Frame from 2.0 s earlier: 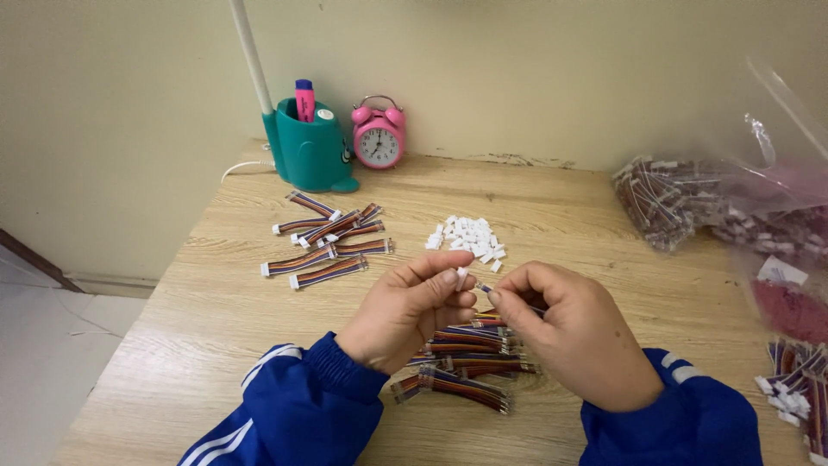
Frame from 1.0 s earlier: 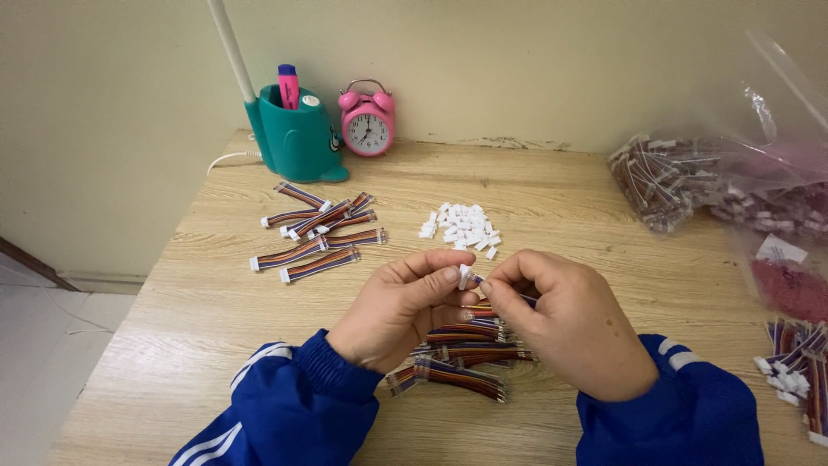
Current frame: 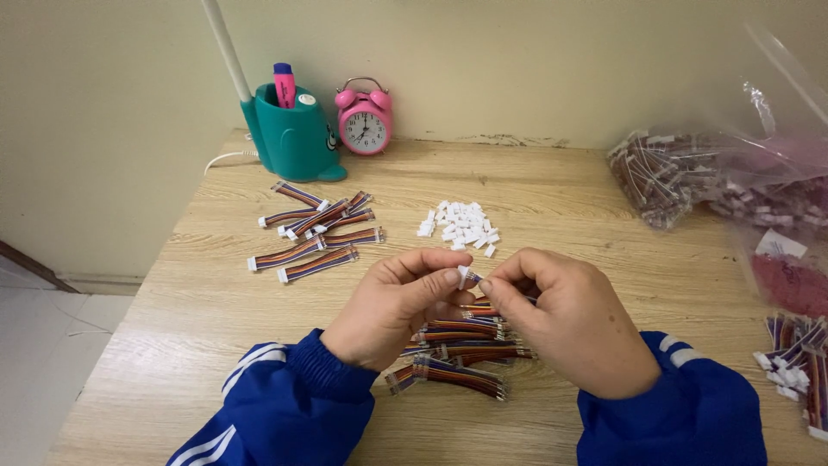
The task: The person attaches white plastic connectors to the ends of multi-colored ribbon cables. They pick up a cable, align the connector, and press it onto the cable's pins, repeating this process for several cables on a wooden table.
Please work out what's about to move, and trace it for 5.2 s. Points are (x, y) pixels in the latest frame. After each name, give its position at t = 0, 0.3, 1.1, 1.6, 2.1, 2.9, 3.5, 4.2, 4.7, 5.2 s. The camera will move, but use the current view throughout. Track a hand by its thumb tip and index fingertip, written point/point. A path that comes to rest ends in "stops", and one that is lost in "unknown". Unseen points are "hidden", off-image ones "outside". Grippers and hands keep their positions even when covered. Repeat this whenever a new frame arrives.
white plastic connector: (463, 276) (463, 277) (463, 280) (465, 283) (466, 289) (462, 294) (462, 293) (462, 293) (459, 286) (462, 282)
left hand: (456, 277)/(466, 263) (457, 278)/(465, 268) (459, 279)/(468, 271) (457, 285)/(468, 270) (457, 288)/(469, 275) stops

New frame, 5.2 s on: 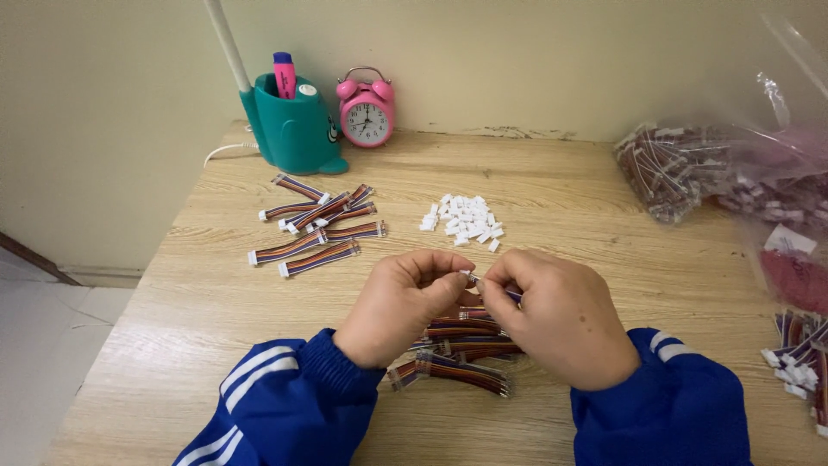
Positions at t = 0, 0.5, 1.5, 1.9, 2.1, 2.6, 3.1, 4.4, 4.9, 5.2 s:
left hand: (462, 279)/(469, 271) (462, 292)/(472, 282) (461, 295)/(470, 295) (467, 292)/(476, 285) (467, 292)/(475, 288) (465, 296)/(475, 291) (473, 290)/(483, 271) (465, 295)/(467, 283) (458, 286)/(466, 275) (456, 281)/(461, 272)
right hand: (493, 284)/(496, 297) (488, 291)/(496, 302) (485, 293)/(497, 307) (494, 290)/(500, 301) (491, 291)/(501, 302) (492, 294)/(500, 306) (502, 288)/(507, 302) (488, 290)/(498, 305) (479, 287)/(484, 300) (474, 289)/(480, 300)

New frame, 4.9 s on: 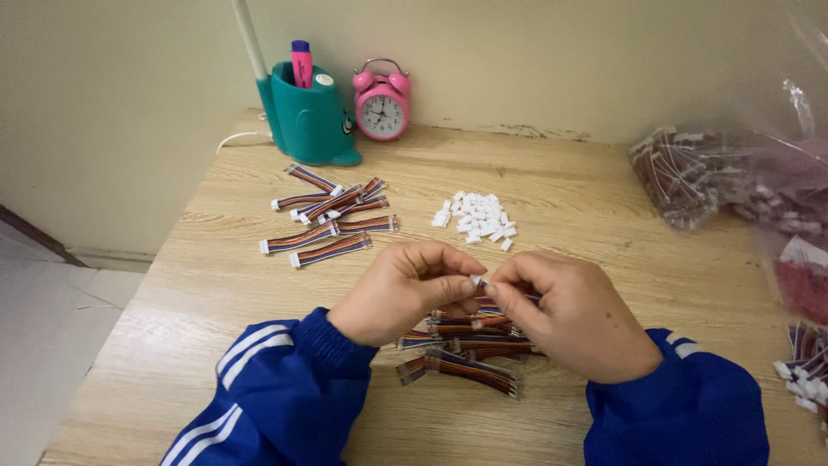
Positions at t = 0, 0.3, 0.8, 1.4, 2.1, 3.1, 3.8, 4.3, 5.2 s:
white plastic connector: (476, 280) (473, 278) (476, 280) (472, 266) (459, 259) (482, 269) (472, 266) (481, 271) (439, 215)
multi-colored ribbon cable: (520, 296) (518, 298) (521, 292) (516, 288) (505, 305) (520, 293) (507, 286) (518, 294) (479, 240)
left hand: (473, 285)/(481, 274) (471, 280)/(476, 270) (479, 287)/(479, 278) (471, 268)/(473, 261) (452, 252)/(464, 250) (480, 270)/(481, 266) (467, 261)/(476, 260) (477, 272)/(479, 269) (471, 258)/(477, 244)
right hand: (495, 287)/(499, 300) (489, 288)/(495, 301) (493, 284)/(497, 291) (492, 265)/(484, 273) (598, 225)/(571, 288) (500, 275)/(499, 284) (494, 279)/(489, 287) (496, 279)/(503, 299) (510, 261)/(508, 289)

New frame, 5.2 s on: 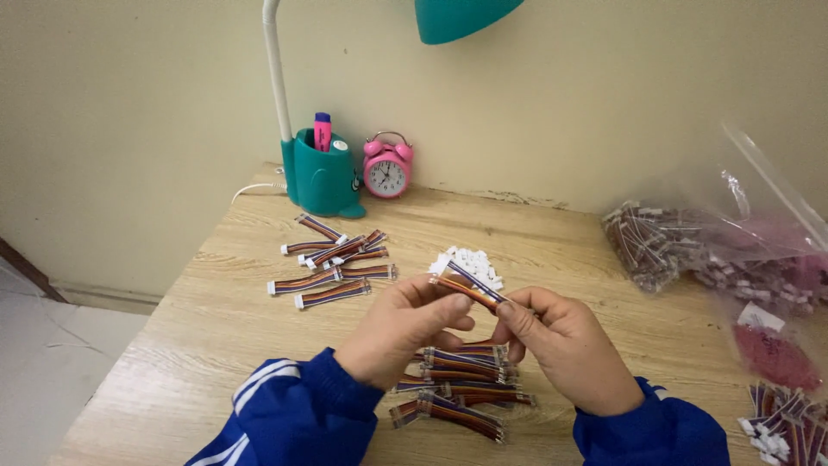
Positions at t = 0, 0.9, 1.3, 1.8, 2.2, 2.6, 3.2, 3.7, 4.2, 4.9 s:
white plastic connector: (440, 265) (440, 326) (438, 325) (437, 324) (436, 324) (438, 315) (431, 306) (435, 306) hidden hidden
multi-colored ribbon cable: (474, 289) (491, 313) (495, 298) (496, 301) (490, 308) (493, 302) (491, 305) (489, 305) (484, 306) (486, 317)
left hand: (466, 303)/(472, 292) (489, 328)/(489, 341) (483, 318)/(477, 338) (483, 319)/(478, 340) (482, 322)/(477, 331) (477, 314)/(473, 317) (470, 303)/(467, 313) (465, 312)/(479, 311) (475, 317)/(475, 320) (480, 332)/(481, 337)
right hand: (500, 308)/(498, 334) (517, 289)/(511, 304) (506, 307)/(504, 291) (509, 306)/(502, 293) (507, 305)/(513, 323) (515, 300)/(511, 320) (506, 311)/(504, 320) (503, 312)/(512, 333) (498, 308)/(502, 332) (502, 313)/(528, 346)

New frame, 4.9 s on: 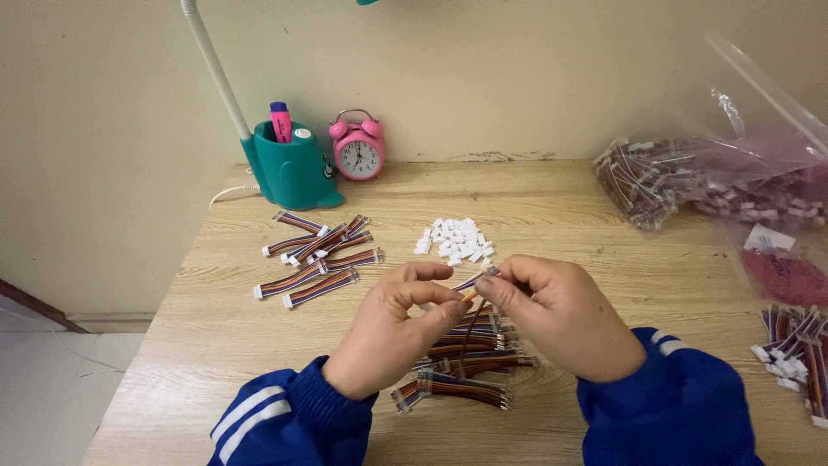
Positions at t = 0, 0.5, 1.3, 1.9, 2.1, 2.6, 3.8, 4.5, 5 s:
multi-colored ribbon cable: (467, 290) (468, 286) (476, 271) (488, 269) (492, 273) (491, 275) (491, 300) (491, 295) (487, 266)
left hand: (463, 306)/(465, 311) (458, 302)/(467, 307) (442, 294)/(442, 305) (437, 280)/(446, 292) (446, 291)/(445, 306) (446, 292)/(450, 301) (455, 300)/(453, 305) (452, 292)/(454, 297) (433, 274)/(434, 278)
right hand: (482, 283)/(513, 313) (482, 278)/(507, 315) (514, 257)/(536, 292) (528, 261)/(546, 292) (532, 257)/(554, 291) (529, 263)/(527, 237) (482, 291)/(488, 310) (475, 293)/(484, 306) (540, 257)/(538, 223)

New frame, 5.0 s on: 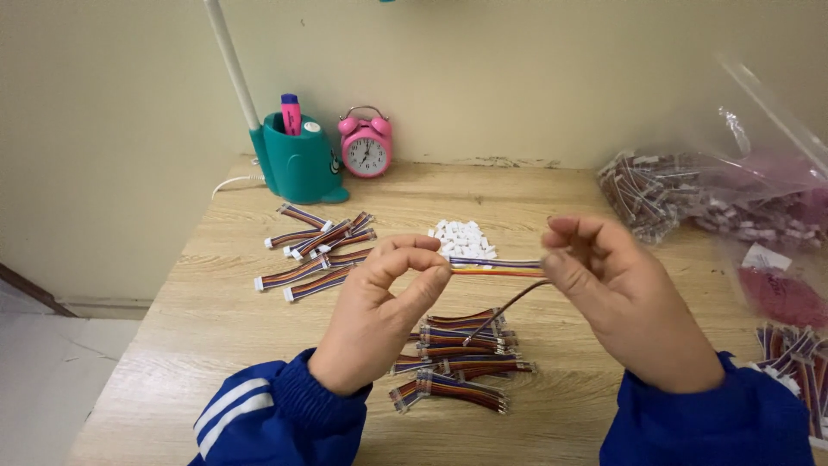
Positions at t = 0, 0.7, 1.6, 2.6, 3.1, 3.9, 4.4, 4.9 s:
white plastic connector: (446, 263) (441, 261) hidden (467, 291) (469, 304) stops
multi-colored ribbon cable: (498, 268) (498, 268) (503, 289) (512, 298) (514, 309) stops
left hand: (445, 273)/(446, 277) (438, 270)/(435, 284) (466, 291)/(468, 289) (459, 290)/(469, 280) (462, 304)/(469, 294) stops
right hand: (552, 262)/(550, 228) (551, 275)/(558, 244) (495, 294)/(495, 298) (497, 308)/(501, 317) (508, 313)/(515, 331) stops

